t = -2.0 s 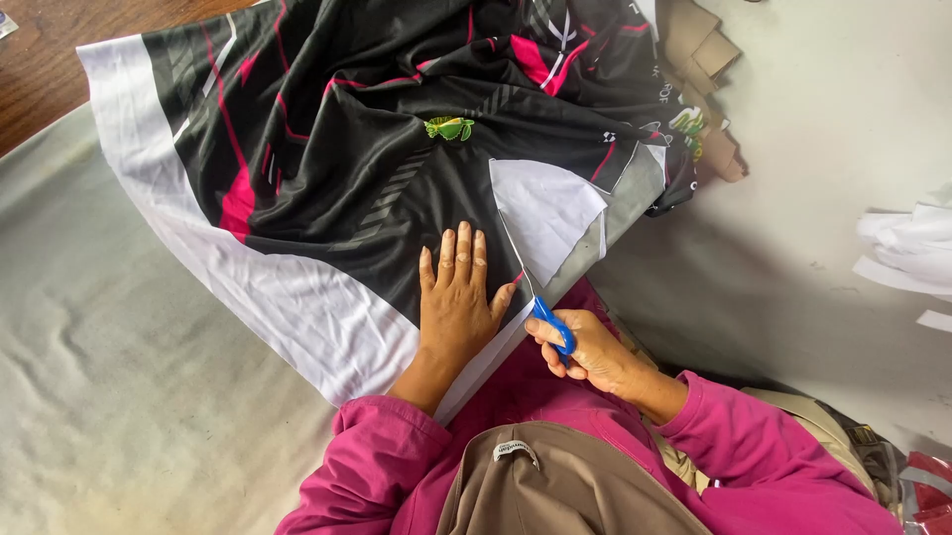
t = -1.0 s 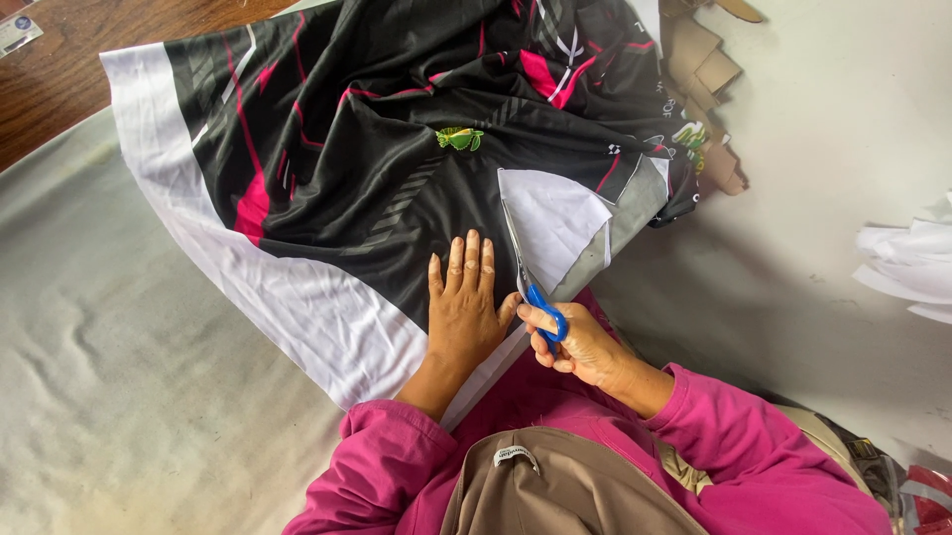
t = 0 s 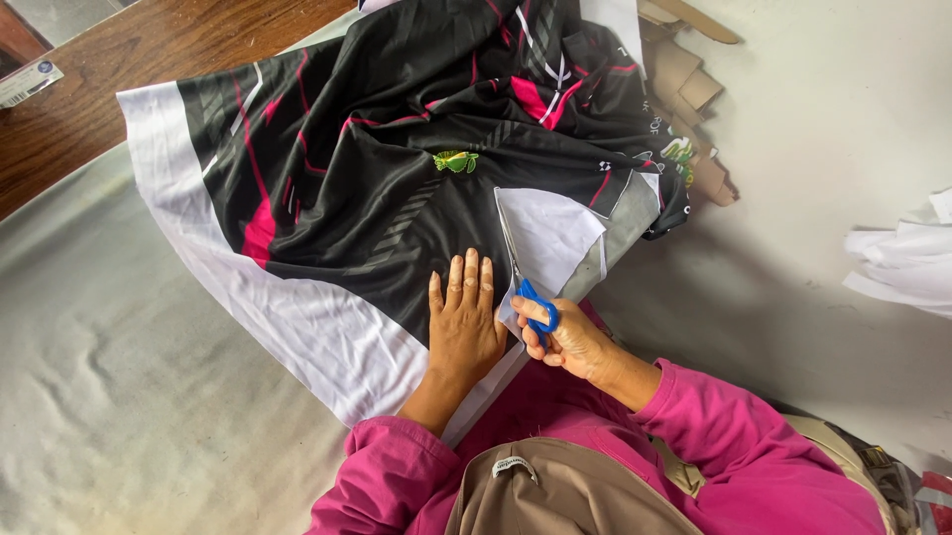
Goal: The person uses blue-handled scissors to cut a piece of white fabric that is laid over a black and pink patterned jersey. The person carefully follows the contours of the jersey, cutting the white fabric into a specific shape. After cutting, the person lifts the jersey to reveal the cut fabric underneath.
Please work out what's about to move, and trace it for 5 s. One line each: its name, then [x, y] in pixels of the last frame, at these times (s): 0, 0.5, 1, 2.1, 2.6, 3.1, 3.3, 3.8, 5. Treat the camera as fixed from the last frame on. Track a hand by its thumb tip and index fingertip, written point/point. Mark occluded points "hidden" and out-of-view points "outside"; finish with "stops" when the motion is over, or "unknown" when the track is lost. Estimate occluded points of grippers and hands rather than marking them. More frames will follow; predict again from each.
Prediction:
blue-handled scissors: [522, 279] [518, 275] [514, 270] [567, 303] [607, 272] [700, 262] [751, 287] [649, 275] [547, 69]
black and pink jersey fabric with white border: [416, 181] [417, 182] [416, 182] [422, 177] [434, 186] [438, 193] [424, 177] [457, 159] [516, 119]
white fabric offcut: [552, 235] [552, 235] [552, 235] [552, 235] [590, 258] [686, 287] hidden hidden hidden
left hand: [502, 308]/[489, 262] [505, 311]/[489, 262] [507, 309]/[489, 262] [504, 309]/[487, 260] [484, 304]/[490, 271] [303, 335]/[279, 318] [255, 289]/[244, 297] [418, 281]/[416, 273] [329, 186]/[321, 183]
right hand: [513, 295]/[519, 321] [510, 291]/[513, 317] [505, 287]/[510, 312] [560, 319]/[560, 343] [586, 289]/[619, 275] [695, 292]/[707, 289] [715, 313]/[729, 311] [631, 308]/[638, 301] [573, 96]/[588, 76]

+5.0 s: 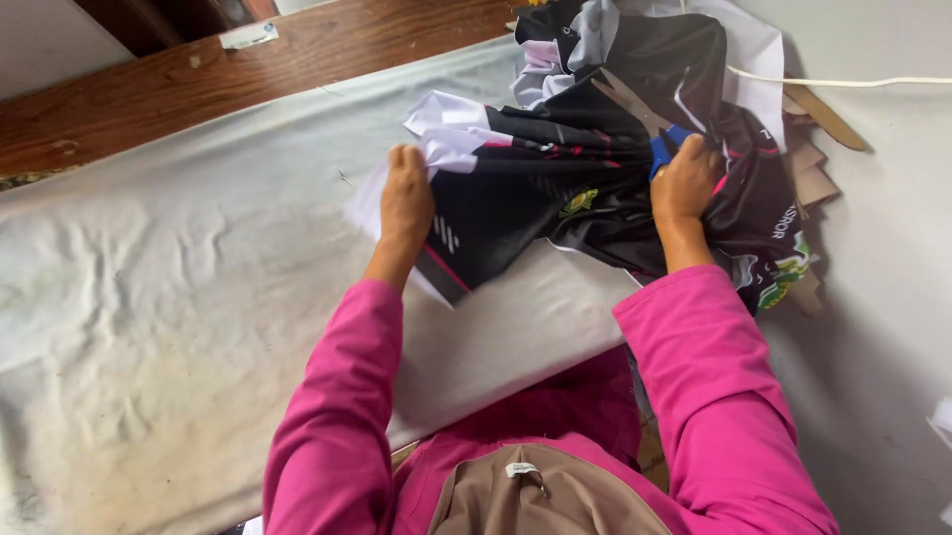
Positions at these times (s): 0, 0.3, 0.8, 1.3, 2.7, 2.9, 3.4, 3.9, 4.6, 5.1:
blue-handled scissors: [654, 126] [653, 182] [655, 251] [605, 349] [534, 405] [535, 403] [542, 398] [544, 399] [537, 398] [524, 396]
black and pink jersey fabric with white border: [610, 163] [622, 174] [626, 195] [614, 221] [581, 224] [583, 226] stops
left hand: [424, 170]/[419, 165] [434, 229]/[434, 224] [467, 330]/[463, 331] [344, 231]/[324, 224] [469, 350]/[466, 343] [471, 349]/[466, 348] [465, 352]/[462, 352] stops
right hand: [673, 159]/[692, 143] [658, 202]/[674, 210] [677, 276]/[691, 271] [594, 390]/[601, 376] [548, 437]/[555, 452] [546, 436]/[558, 449] [551, 437]/[574, 438] [552, 435]/[576, 438] [545, 432]/[562, 439] [531, 427]/[546, 438]

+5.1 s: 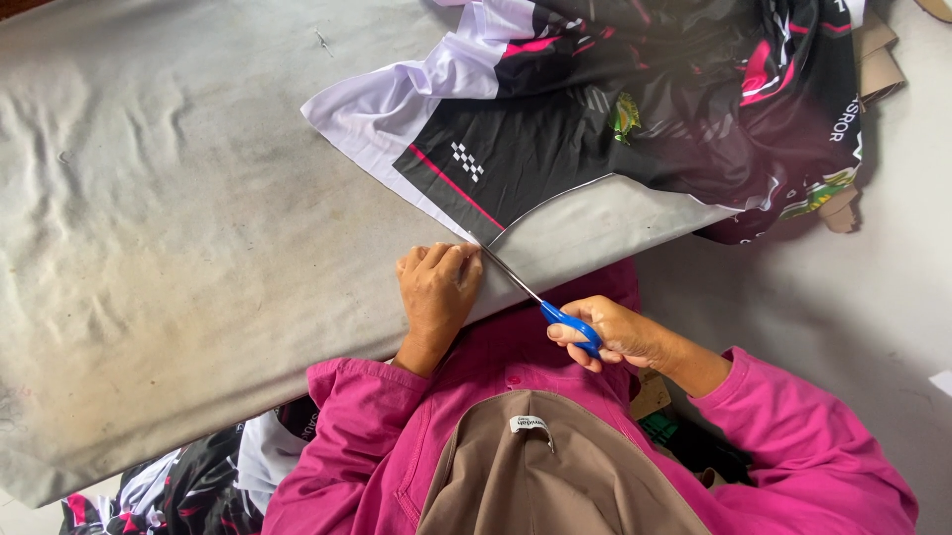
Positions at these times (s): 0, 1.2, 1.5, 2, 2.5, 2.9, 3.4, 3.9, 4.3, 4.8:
blue-handled scissors: [540, 302] [536, 295] [521, 284] [516, 279] [519, 280] [518, 279] [498, 268] [498, 264] [496, 266] [484, 254]
black and pink jersey fabric with white border: [622, 110] [613, 109] [612, 107] [606, 105] [605, 104] [603, 102] [597, 101] [592, 97] stops
left hand: [473, 255]/[475, 253] [471, 261]/[473, 257] [472, 266]/[473, 261] [471, 267]/[471, 264] [472, 268]/[472, 265] [471, 268]/[471, 267] [471, 269]/[470, 272] stops
right hand: [548, 332]/[561, 344] [541, 330]/[562, 334] [526, 313]/[541, 323] [523, 308]/[538, 320] [526, 308]/[543, 319] [526, 310]/[546, 317] [504, 294]/[522, 307] [503, 294]/[523, 305] [502, 298]/[522, 306] [487, 280]/[507, 291]

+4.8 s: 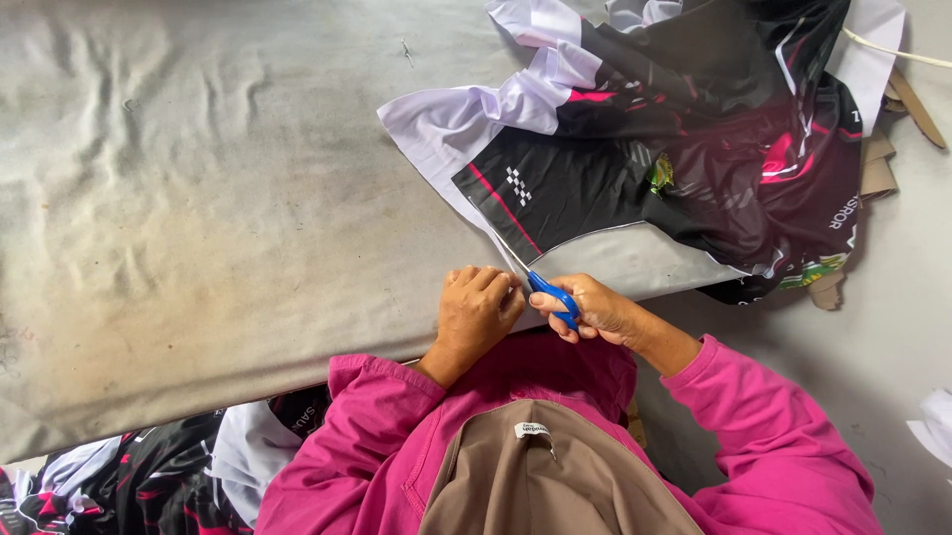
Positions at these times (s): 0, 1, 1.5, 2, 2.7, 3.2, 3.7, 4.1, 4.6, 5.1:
blue-handled scissors: [530, 273] [517, 261] [515, 260] [510, 255] [533, 274] [556, 241] [641, 182] [838, 237] [745, 132] [699, 85]
black and pink jersey fabric with white border: [660, 149] [657, 146] [657, 144] [656, 144] [673, 136] [721, 141] [720, 145] [697, 150] [673, 108] [644, 54]
left hand: [515, 287]/[514, 289] [514, 286]/[510, 290] [513, 287]/[508, 291] [514, 292]/[505, 297] [489, 284]/[490, 276] [502, 167]/[475, 153] [514, 179]/[484, 182] [571, 121]/[560, 116] [545, 22]/[546, 3] outside
right hand: [530, 298]/[544, 312] [516, 282]/[530, 297] [512, 286]/[528, 297] [508, 280]/[523, 291] [529, 301]/[549, 310] [567, 292]/[574, 263] [649, 220]/[669, 207] [788, 253]/[805, 239] [748, 142]/[774, 146] [711, 110]/[740, 78]

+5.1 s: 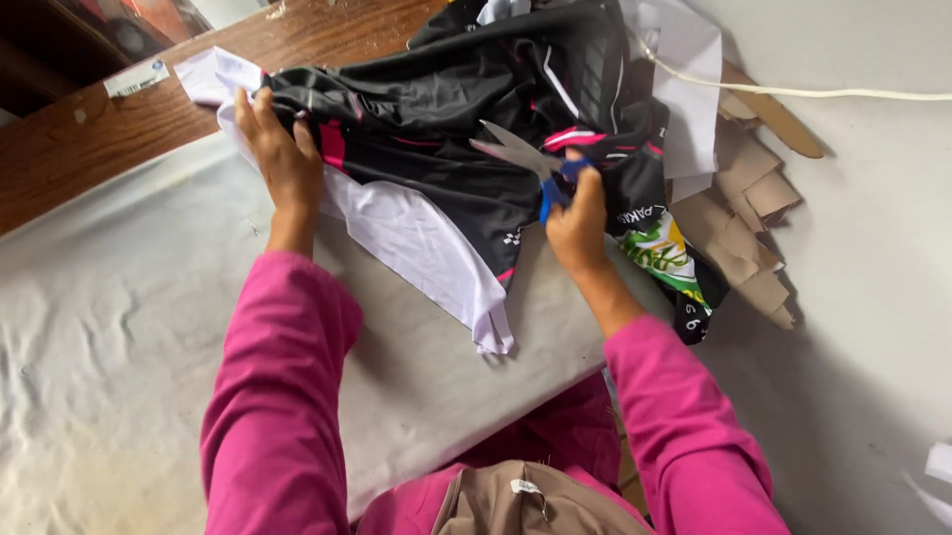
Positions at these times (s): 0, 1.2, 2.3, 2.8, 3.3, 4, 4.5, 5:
blue-handled scissors: [543, 165] [529, 378] [597, 257] stops
black and pink jersey fabric with white border: [476, 156] [451, 187] [451, 187] [451, 187] [451, 187] [448, 232] [435, 270] [477, 261]
left hand: [296, 124]/[270, 91] [436, 438]/[428, 422] [376, 421]/[370, 412] [382, 369]/[363, 370] [373, 356]/[363, 355] [387, 394]/[349, 356] [401, 423]/[389, 399] [468, 415]/[466, 412]
right hand: [559, 191]/[571, 157] [504, 437]/[518, 423] [696, 493]/[679, 490] outside [548, 324]/[541, 313] [573, 308]/[577, 296] [508, 401]/[515, 394] [491, 406]/[498, 384]

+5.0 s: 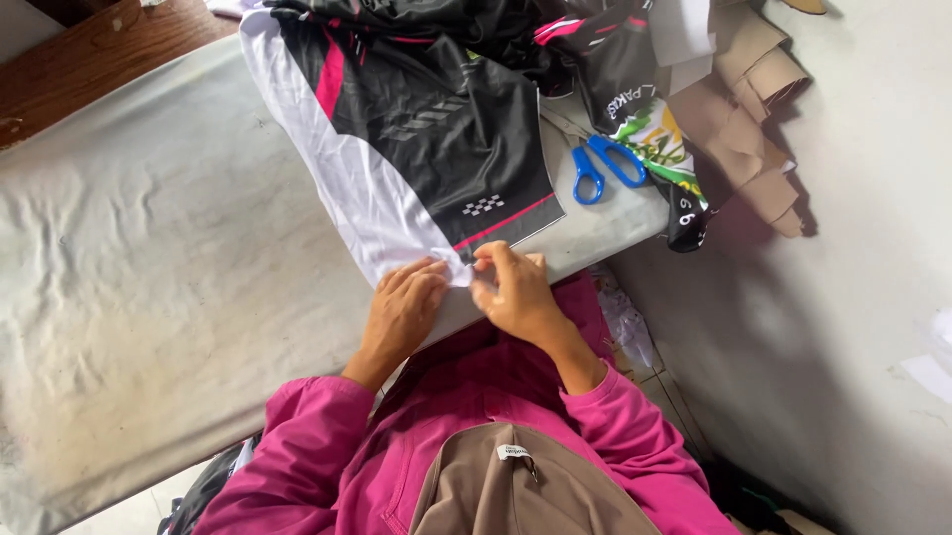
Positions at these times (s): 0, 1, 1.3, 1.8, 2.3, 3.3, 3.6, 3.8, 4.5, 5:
blue-handled scissors: [591, 152] [591, 152] [591, 152] [591, 152] [600, 165] [550, 179] [539, 185] [539, 196] [523, 363] [493, 353]
black and pink jersey fabric with white border: [454, 119] [445, 126] [443, 131] [432, 127] [416, 141] [406, 147] [401, 147] [395, 150] [405, 146] [386, 156]
left hand: [448, 287]/[446, 283] [432, 297]/[431, 294] [313, 179]/[303, 169] [372, 197]/[360, 164] [456, 343]/[460, 274] [402, 340]/[405, 337] [398, 343]/[402, 341] [406, 335]/[406, 330] [472, 325]/[469, 321] [444, 345]/[449, 338]
right hand: [472, 283]/[478, 258] [583, 315]/[568, 315] [556, 215]/[558, 208] [489, 215]/[510, 176] [606, 196]/[628, 180] [576, 217]/[578, 200] [567, 224]/[569, 207] [546, 244]/[557, 235] [524, 403]/[524, 409] [490, 386]/[504, 400]

